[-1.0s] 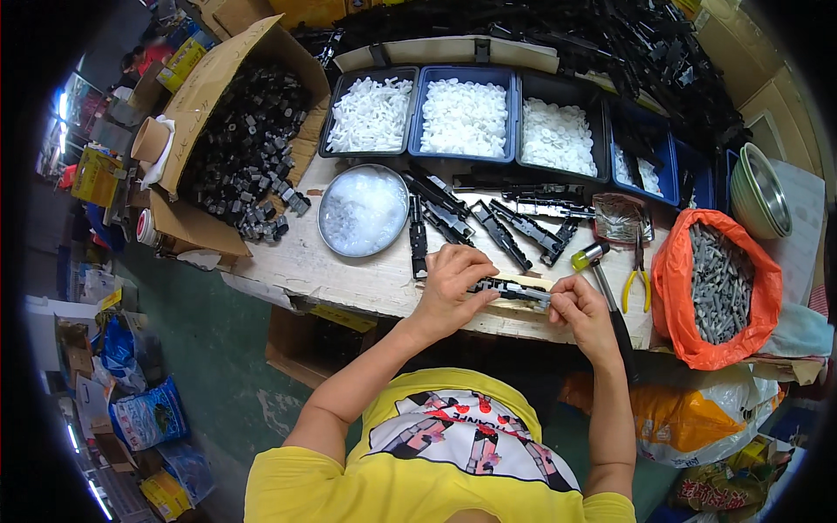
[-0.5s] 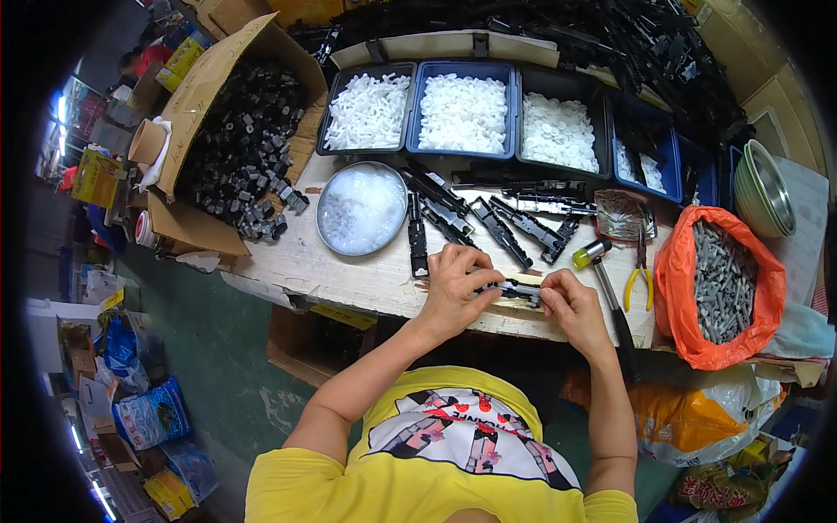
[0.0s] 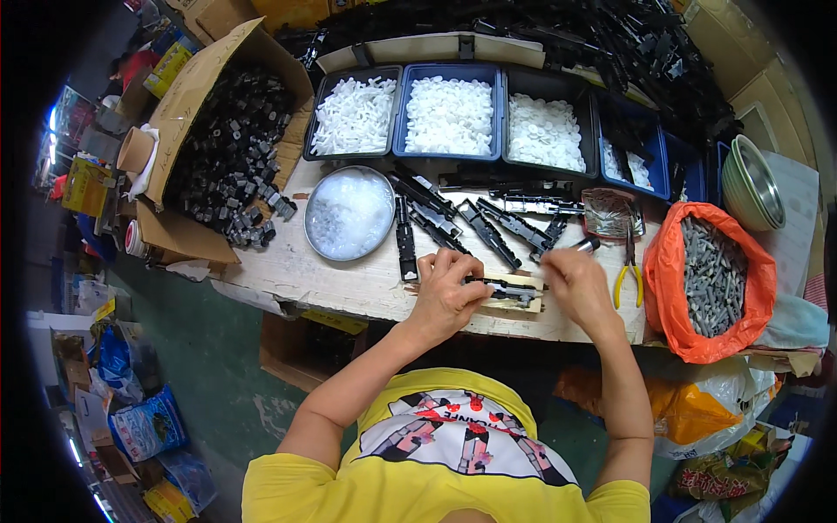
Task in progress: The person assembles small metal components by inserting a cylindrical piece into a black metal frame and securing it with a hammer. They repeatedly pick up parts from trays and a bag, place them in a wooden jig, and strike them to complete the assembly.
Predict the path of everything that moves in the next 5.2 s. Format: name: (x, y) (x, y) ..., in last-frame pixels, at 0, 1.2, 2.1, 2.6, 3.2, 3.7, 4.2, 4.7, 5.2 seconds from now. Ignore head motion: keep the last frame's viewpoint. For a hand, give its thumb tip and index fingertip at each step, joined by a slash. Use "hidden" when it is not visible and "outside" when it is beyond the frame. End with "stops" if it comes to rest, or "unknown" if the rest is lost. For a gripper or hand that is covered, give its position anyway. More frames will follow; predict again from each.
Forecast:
yellow-headed mallet: (592, 251) (592, 251) (594, 277) (571, 317) (560, 333) (529, 299) (504, 315) (597, 303) (596, 290)
black frame base: (504, 290) (484, 288) (496, 294) (501, 293) (498, 290) (479, 288) (471, 288) (490, 290) (475, 269)
black frame cover: (552, 235) (520, 270) (496, 287) (501, 288) (497, 285) (478, 284) (470, 283) (490, 287) (475, 267)
gray metal insert: (515, 295) (490, 286) hidden hidden hidden hidden hidden hidden hidden
left hand: (481, 298)/(490, 292) (446, 297)/(445, 281) (463, 299)/(490, 285) (465, 299)/(495, 289) (464, 299)/(497, 286) (460, 292)/(475, 239) (420, 303)/(413, 241) (476, 303)/(483, 257) (469, 251)/(478, 221)
right hand: (548, 272)/(544, 261) (512, 285)/(516, 255) (591, 278)/(601, 257) (569, 311)/(573, 296) (536, 321)/(546, 311) (513, 281)/(518, 277) (478, 302)/(479, 281) (588, 294)/(590, 274) (618, 273)/(632, 271)

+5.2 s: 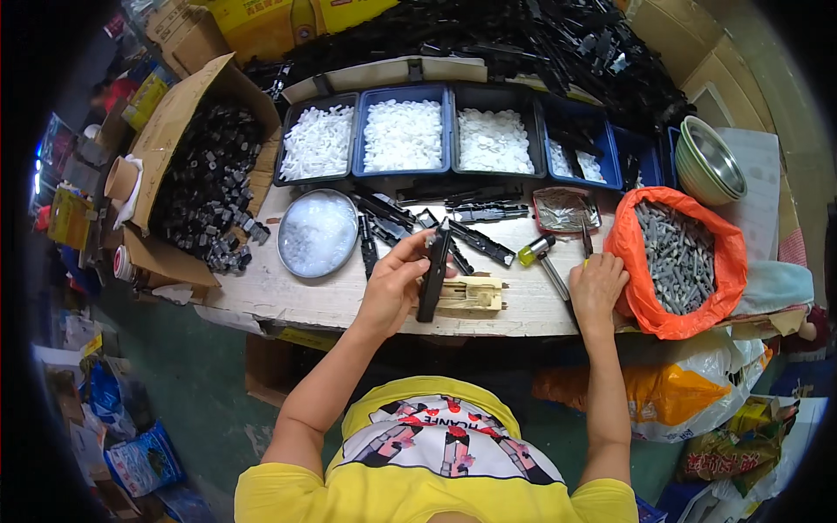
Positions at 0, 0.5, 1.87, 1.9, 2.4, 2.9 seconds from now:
yellow-handled pliers: (588, 251) (474, 306) (578, 233) (572, 234) (581, 237) (581, 237)
black frame base: (433, 275) (421, 298) hidden hidden hidden hidden
black frame cover: (433, 272) (421, 295) hidden hidden hidden hidden
small black and gray cylindrical piece: (258, 231) (258, 231) (258, 231) (258, 231) (254, 232) (258, 262)
left hand: (425, 258)/(432, 230) (436, 296)/(439, 281) (269, 287)/(260, 284) (264, 274)/(254, 269) (271, 242)/(262, 228) (261, 274)/(258, 262)
right hand: (580, 266)/(593, 263) (478, 322)/(486, 311) (567, 240)/(577, 232) (560, 238)/(568, 229) (450, 256)/(448, 250) (477, 250)/(470, 230)

